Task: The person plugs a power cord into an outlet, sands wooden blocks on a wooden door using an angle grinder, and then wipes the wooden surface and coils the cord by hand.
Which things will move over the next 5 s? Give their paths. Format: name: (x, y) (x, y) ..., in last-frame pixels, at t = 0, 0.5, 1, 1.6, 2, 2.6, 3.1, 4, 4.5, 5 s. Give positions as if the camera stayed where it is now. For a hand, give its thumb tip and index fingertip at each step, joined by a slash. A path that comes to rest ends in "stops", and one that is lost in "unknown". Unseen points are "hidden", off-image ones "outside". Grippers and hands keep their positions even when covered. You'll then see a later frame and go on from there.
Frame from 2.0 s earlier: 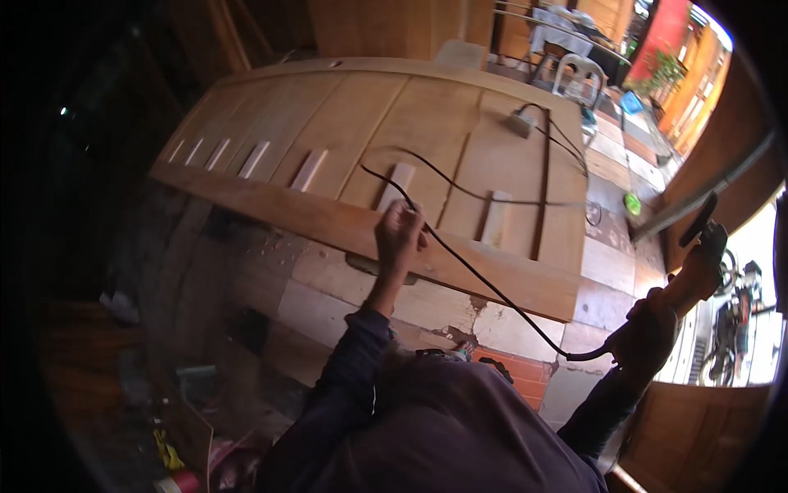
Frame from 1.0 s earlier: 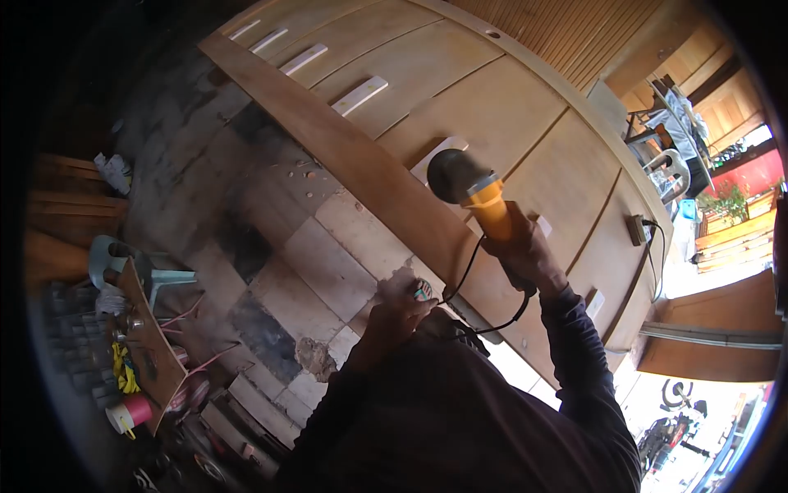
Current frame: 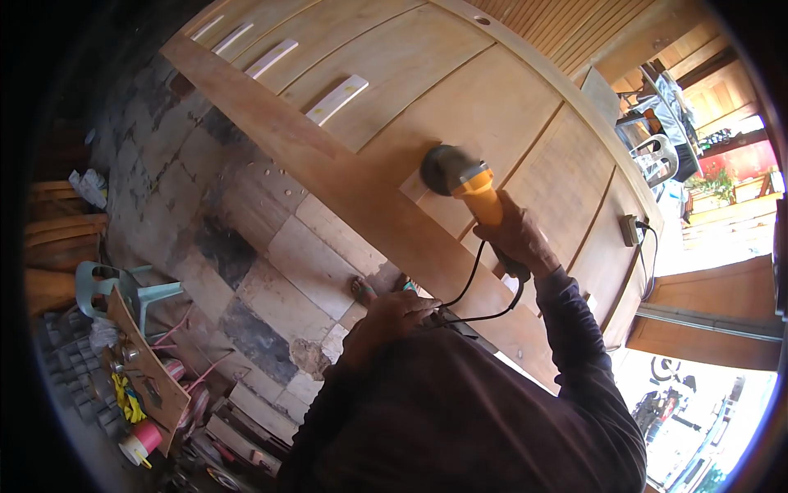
yellow angle grinder: (480, 200) (463, 205) (451, 212) (457, 218) (470, 208) (485, 194) (489, 180) (493, 167) (493, 166) (459, 218)
black power cord: (458, 297) (451, 293) (452, 298) (454, 310) (459, 309) (466, 302) (463, 298) (463, 297) (458, 304) (440, 302)
left hand: (426, 310)/(432, 301) (424, 306)/(433, 293) (420, 314)/(426, 302) (422, 324)/(431, 310) (427, 322)/(437, 307) (437, 317)/(447, 301) (437, 314)/(448, 298) (436, 313)/(446, 298) (429, 320)/(439, 304) (409, 318)/(417, 303)
right hand: (478, 230)/(487, 200) (463, 235)/(472, 203) (458, 249)/(464, 217) (461, 246)/(468, 213) (472, 237)/(480, 207) (485, 221)/(492, 194) (487, 205)/(494, 184) (489, 198)/(496, 176) (486, 196)/(495, 175) (458, 254)/(468, 216)

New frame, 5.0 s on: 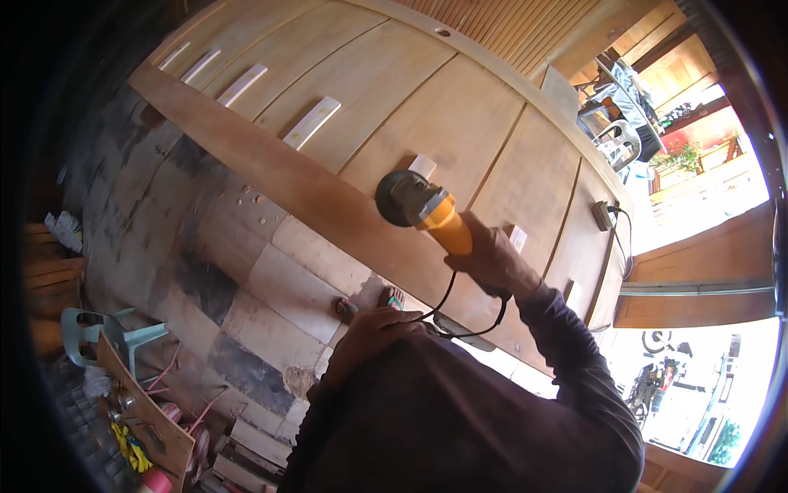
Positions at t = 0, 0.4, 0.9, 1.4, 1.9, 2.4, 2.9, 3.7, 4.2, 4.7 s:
yellow angle grinder: (446, 227) (420, 216) (359, 157) (314, 154) (345, 126) (335, 134) (357, 118) (365, 108) (361, 115) (344, 130)
black power cord: (437, 308) (408, 302) (388, 282) (369, 252) (355, 243) (356, 242) (355, 233) (361, 233) (357, 235) (353, 238)
left hand: (410, 328)/(415, 313) (364, 323)/(365, 319) (356, 287)/(356, 282) (334, 254)/(335, 253) (322, 245)/(323, 242) (319, 243)/(320, 241) (320, 240)/(322, 235) (329, 241)/(331, 237) (326, 242)/(329, 238) (322, 242)/(323, 239)
right hand: (449, 260)/(454, 224) (419, 253)/(429, 209) (360, 183)/(366, 149) (319, 175)/(322, 145) (340, 147)/(353, 125) (333, 157)/(345, 134) (351, 138)/(364, 119) (360, 130)/(372, 114) (356, 137)/(367, 119) (340, 154)/(351, 132)

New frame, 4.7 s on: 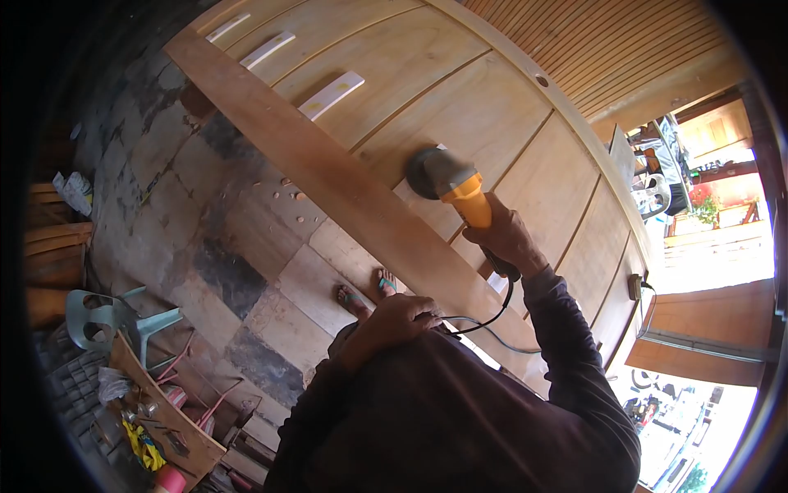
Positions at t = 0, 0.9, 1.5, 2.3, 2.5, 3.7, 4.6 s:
yellow angle grinder: (469, 203) (484, 197) (471, 207) (460, 211) (468, 195) (481, 164) (492, 175)
right hand: (465, 233)/(474, 204) (479, 227)/(487, 200) (470, 234)/(477, 207) (462, 238)/(468, 209) (465, 227)/(474, 197) (478, 195)/(486, 173) (485, 205)/(492, 185)

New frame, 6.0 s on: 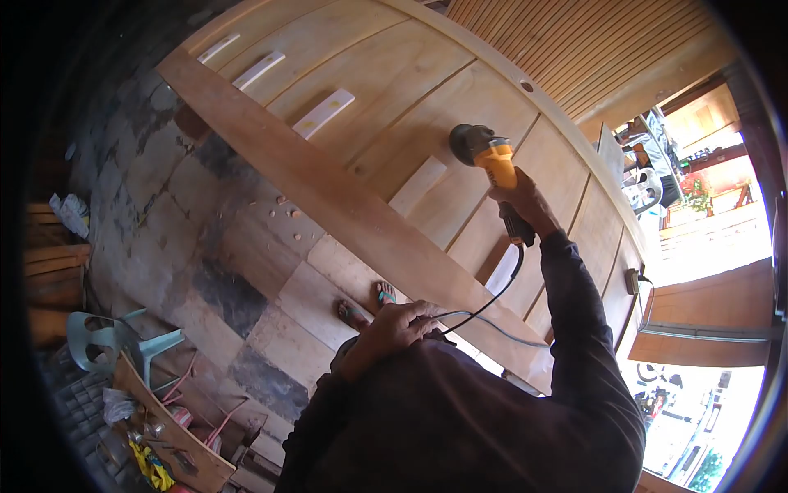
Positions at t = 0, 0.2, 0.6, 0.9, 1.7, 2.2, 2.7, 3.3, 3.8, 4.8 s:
yellow angle grinder: (499, 168) (526, 171) (625, 213) (687, 285) (591, 191) (370, 112) (354, 125) (339, 140) (316, 143) (325, 129)
black power cord: (465, 314) (470, 322) (495, 329) (471, 279) (475, 220) stops
left hand: (433, 322)/(438, 309) (442, 329)/(449, 318) (462, 329)/(477, 320) (443, 265)/(450, 262) (469, 177)/(468, 174) (380, 117)/(392, 126) (370, 131)/(374, 135) (359, 135)/(361, 139) (336, 140)/(341, 145) (344, 125)/(348, 128)
right hand: (493, 194)/(497, 180) (517, 192)/(519, 183) (611, 232)/(603, 217) (673, 282)/(663, 271) (570, 202)/(575, 191) (363, 143)/(391, 124) (344, 173)/(372, 130) (349, 174)/(356, 130) (328, 177)/(331, 130) (335, 159)/(340, 122)

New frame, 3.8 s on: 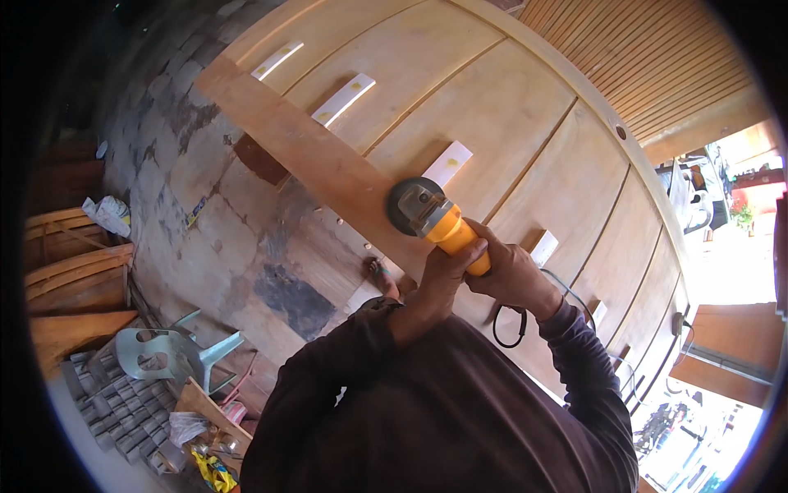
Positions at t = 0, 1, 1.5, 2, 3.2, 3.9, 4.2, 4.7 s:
yellow angle grinder: (452, 234) (458, 213) (466, 215) (481, 207) (484, 188) (505, 175) (479, 207) (494, 161)
left hand: (479, 240)/(476, 233) (488, 222)/(482, 213) (494, 225)/(488, 217) (509, 214)/(503, 210) (513, 197)/(508, 194) (530, 184)/(524, 182) (509, 211)/(502, 209) (520, 169)/(516, 171)
right hand: (470, 280)/(469, 221) (473, 255)/(473, 204) (479, 257)/(479, 207) (493, 248)/(493, 201) (496, 231)/(496, 185) (510, 218)/(513, 179) (498, 246)/(496, 198) (499, 206)/(504, 164)

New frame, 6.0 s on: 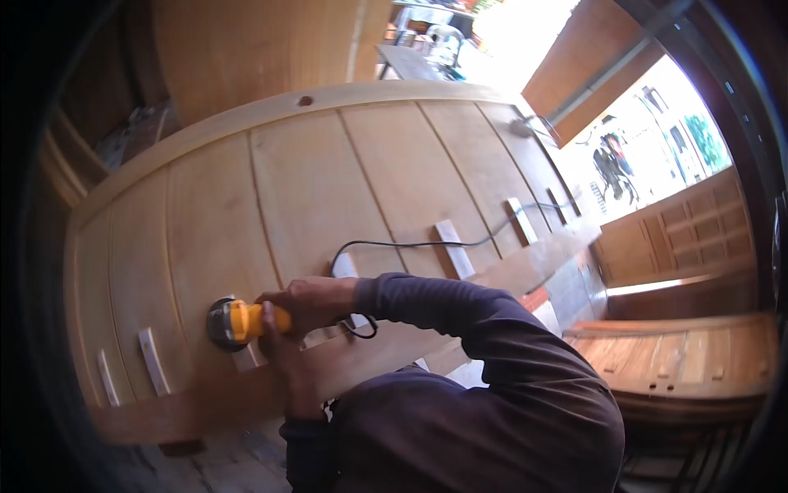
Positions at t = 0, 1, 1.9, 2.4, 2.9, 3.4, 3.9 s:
yellow angle grinder: (256, 320) (268, 314) (202, 383) (196, 368) (176, 400) (168, 373) (167, 377)
left hand: (262, 304)/(271, 300) (285, 314)/(278, 304) (216, 388)/(219, 376) (206, 362)/(207, 350) (182, 388)/(183, 380) (173, 365)/(179, 354) (168, 368)/(173, 359)
right hand: (287, 336)/(263, 304) (304, 359)/(283, 305) (243, 415)/(216, 373) (224, 393)/(196, 359) (202, 411)/(173, 386) (192, 388)/(169, 361) (190, 389)/(167, 364)

